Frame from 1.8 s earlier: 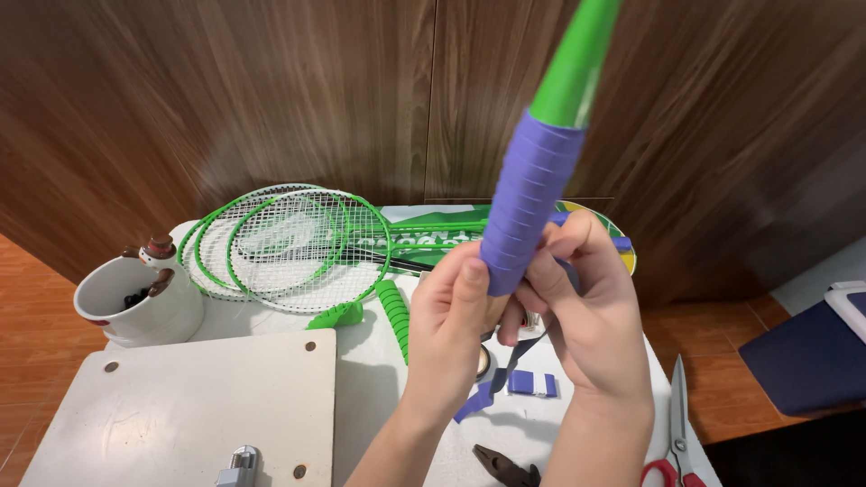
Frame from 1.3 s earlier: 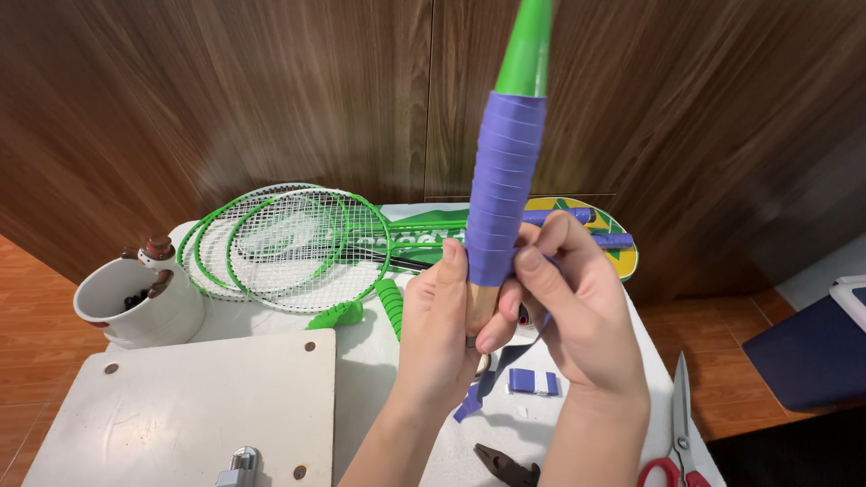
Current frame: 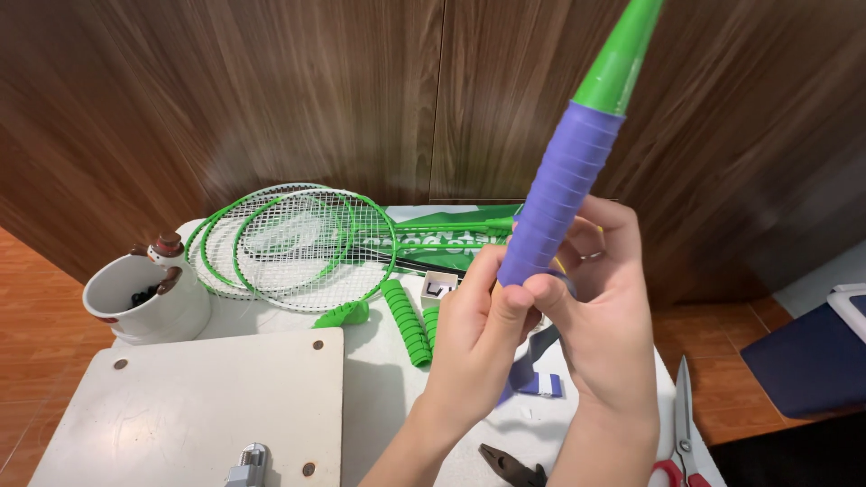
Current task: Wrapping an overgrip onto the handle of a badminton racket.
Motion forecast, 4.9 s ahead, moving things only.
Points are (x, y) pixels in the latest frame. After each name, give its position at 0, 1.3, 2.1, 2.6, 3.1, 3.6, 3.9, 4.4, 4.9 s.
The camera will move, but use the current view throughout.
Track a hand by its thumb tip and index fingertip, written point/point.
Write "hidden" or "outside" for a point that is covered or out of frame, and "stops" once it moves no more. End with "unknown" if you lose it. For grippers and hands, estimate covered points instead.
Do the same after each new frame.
green badminton racket: (578, 146) (481, 160) (572, 164) (554, 144) (506, 141) (530, 142) (521, 143) (560, 172) (565, 150)
purple overgrip strip: (528, 257) (533, 319) (518, 280) (534, 319) (500, 271) (510, 267) (507, 268) (540, 358) (524, 291)
left hand: (519, 282)/(540, 276) (433, 244)/(504, 301) (449, 250)/(517, 326) (490, 258)/(532, 260) (454, 249)/(516, 265) (466, 242)/(528, 260) (460, 243)/(524, 266) (470, 263)/(539, 312) (488, 272)/(520, 282)
right hand: (534, 287)/(564, 202) (529, 259)/(535, 273) (538, 288)/(510, 245) (534, 272)/(546, 217) (521, 281)/(542, 287) (544, 270)/(561, 282) (537, 258)/(554, 269) (552, 313)/(503, 229) (517, 293)/(518, 213)

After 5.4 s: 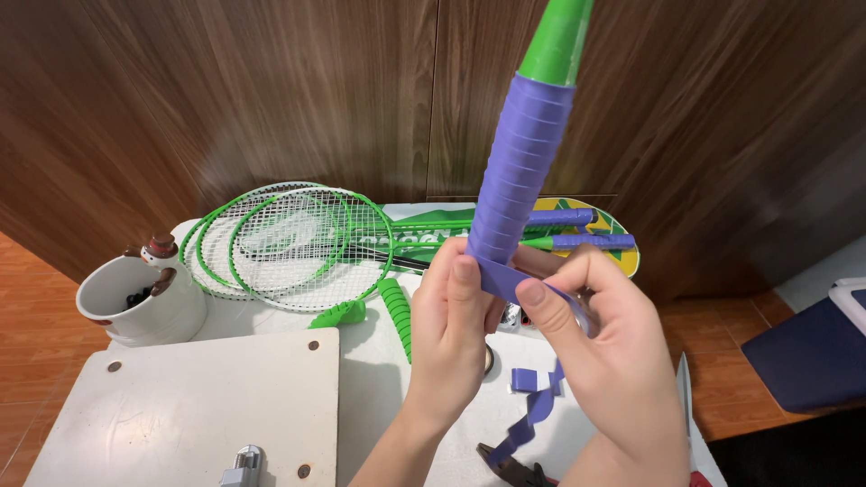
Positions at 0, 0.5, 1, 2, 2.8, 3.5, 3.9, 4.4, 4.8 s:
green badminton racket: (528, 135) (531, 140) (601, 161) (527, 145) (534, 154) (412, 138) (483, 145) (481, 153) (519, 143)
purple overgrip strip: (507, 280) (500, 269) (552, 358) (511, 284) (546, 366) (498, 292) (487, 276) (529, 346) (532, 355)
left hand: (462, 260)/(505, 264) (448, 252)/(520, 259) (453, 254)/(551, 278) (454, 253)/(530, 271) (479, 264)/(537, 312) (432, 276)/(496, 243) (438, 246)/(514, 265) (461, 248)/(502, 275) (467, 256)/(478, 218)
right hand: (528, 290)/(542, 306) (521, 267)/(539, 278) (538, 335)/(499, 243) (540, 283)/(554, 292) (541, 310)/(513, 225) (470, 310)/(502, 230) (515, 270)/(530, 274) (505, 265)/(531, 267) (501, 277)/(535, 278)

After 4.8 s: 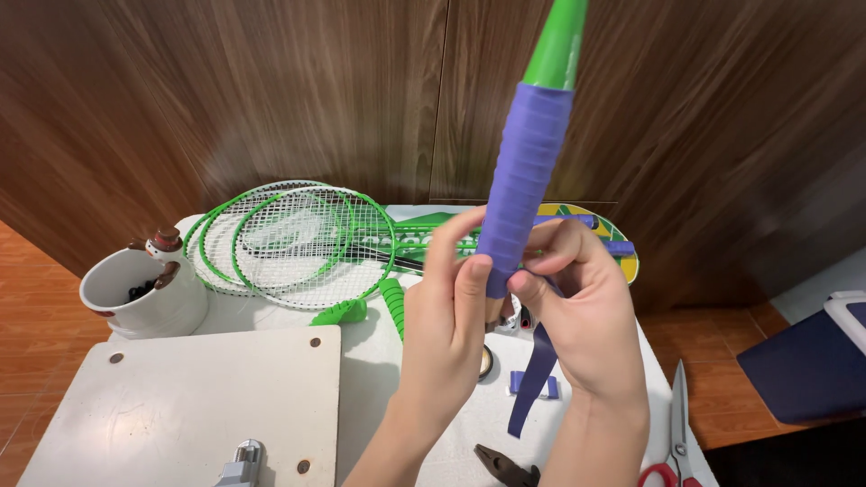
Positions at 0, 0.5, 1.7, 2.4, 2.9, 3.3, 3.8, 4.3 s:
green badminton racket: (532, 146) (495, 146) (572, 153) (566, 135) (504, 142) (520, 141) (501, 145) (563, 158)
purple overgrip strip: (540, 352) (496, 279) (507, 298) (523, 281) (514, 291) (516, 303) (505, 295) (516, 317)
left hand: (480, 254)/(490, 217) (441, 243)/(489, 211) (445, 257)/(483, 253) (500, 273)/(517, 253) (455, 254)/(503, 248) (461, 256)/(501, 243) (449, 253)/(501, 247) (469, 264)/(548, 267)
right hand: (512, 276)/(544, 278) (519, 269)/(513, 263) (523, 316)/(549, 186) (554, 290)/(528, 219) (547, 286)/(558, 310) (553, 309)/(570, 334) (533, 280)/(544, 299) (522, 288)/(521, 252)

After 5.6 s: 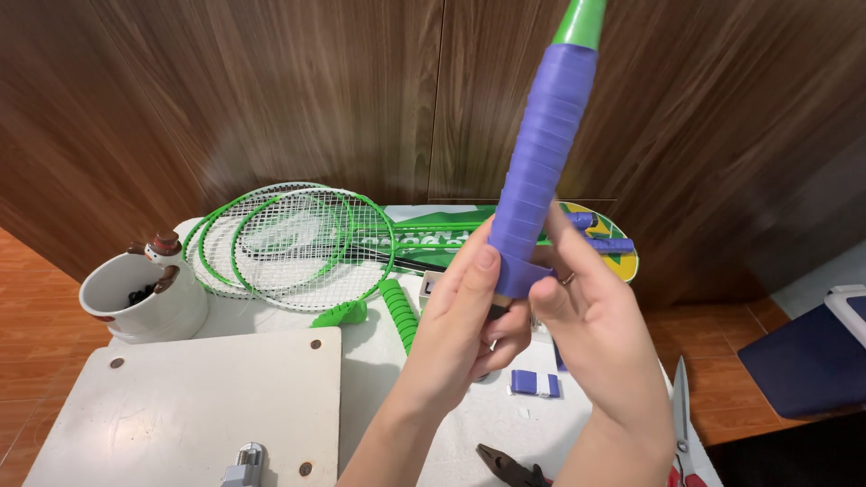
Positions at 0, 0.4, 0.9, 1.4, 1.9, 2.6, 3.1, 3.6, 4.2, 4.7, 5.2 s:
green badminton racket: (544, 135) (550, 138) (558, 135) (436, 153) (434, 160) (422, 164) (347, 212) (368, 230) (422, 158) (466, 147) (632, 129)
purple overgrip strip: (522, 277) (514, 288) (530, 279) (489, 304) (479, 317) (503, 335) (496, 336) (529, 380) (558, 398) (555, 390) (609, 422)
left hand: (482, 248)/(531, 209) (468, 250)/(536, 219) (499, 263)/(503, 206) (434, 240)/(473, 207) (415, 236)/(484, 203) (421, 244)/(484, 187) (421, 257)/(439, 224) (445, 271)/(450, 302) (472, 224)/(462, 285) (548, 192)/(529, 270) (673, 200)/(706, 221)
right hand: (545, 278)/(533, 203) (522, 288)/(555, 291) (524, 296)/(566, 300) (471, 322)/(511, 314) (507, 313)/(521, 310) (523, 309)/(505, 286) (505, 340)/(525, 328) (533, 377)/(549, 374) (590, 360)/(572, 369) (542, 387)/(511, 390) (590, 405)/outside

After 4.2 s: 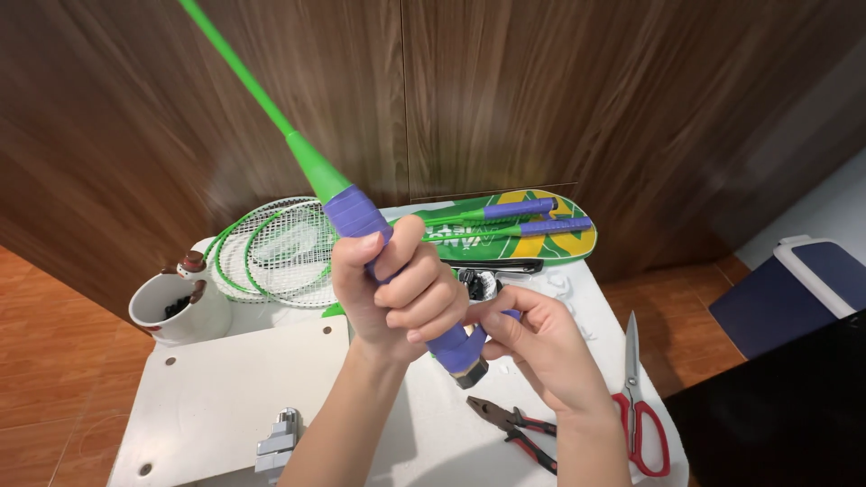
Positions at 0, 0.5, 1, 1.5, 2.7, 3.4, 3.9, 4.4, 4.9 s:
green badminton racket: (344, 203) (369, 193) (442, 182) (420, 182) (430, 198) (424, 196) (434, 212) (465, 215) (438, 208)
purple overgrip strip: (474, 341) (473, 336) (494, 347) (490, 337) (422, 375) (478, 338) (470, 349) (480, 370) (456, 391)
left hand: (375, 236)/(378, 270) (417, 213)/(416, 258) (453, 219)/(498, 221) (433, 218)/(474, 213) (449, 230)/(465, 229) (449, 230)/(454, 219) (454, 244)/(459, 262) (472, 255)/(492, 267) (451, 244)/(474, 242)
right hand: (492, 313)/(484, 321) (464, 336)/(444, 340) (486, 339)/(494, 391) (490, 342)/(504, 396) (497, 338)/(474, 313) (510, 369)/(503, 376) (490, 333)/(480, 339) (444, 357)/(450, 361) (467, 373)/(439, 383)

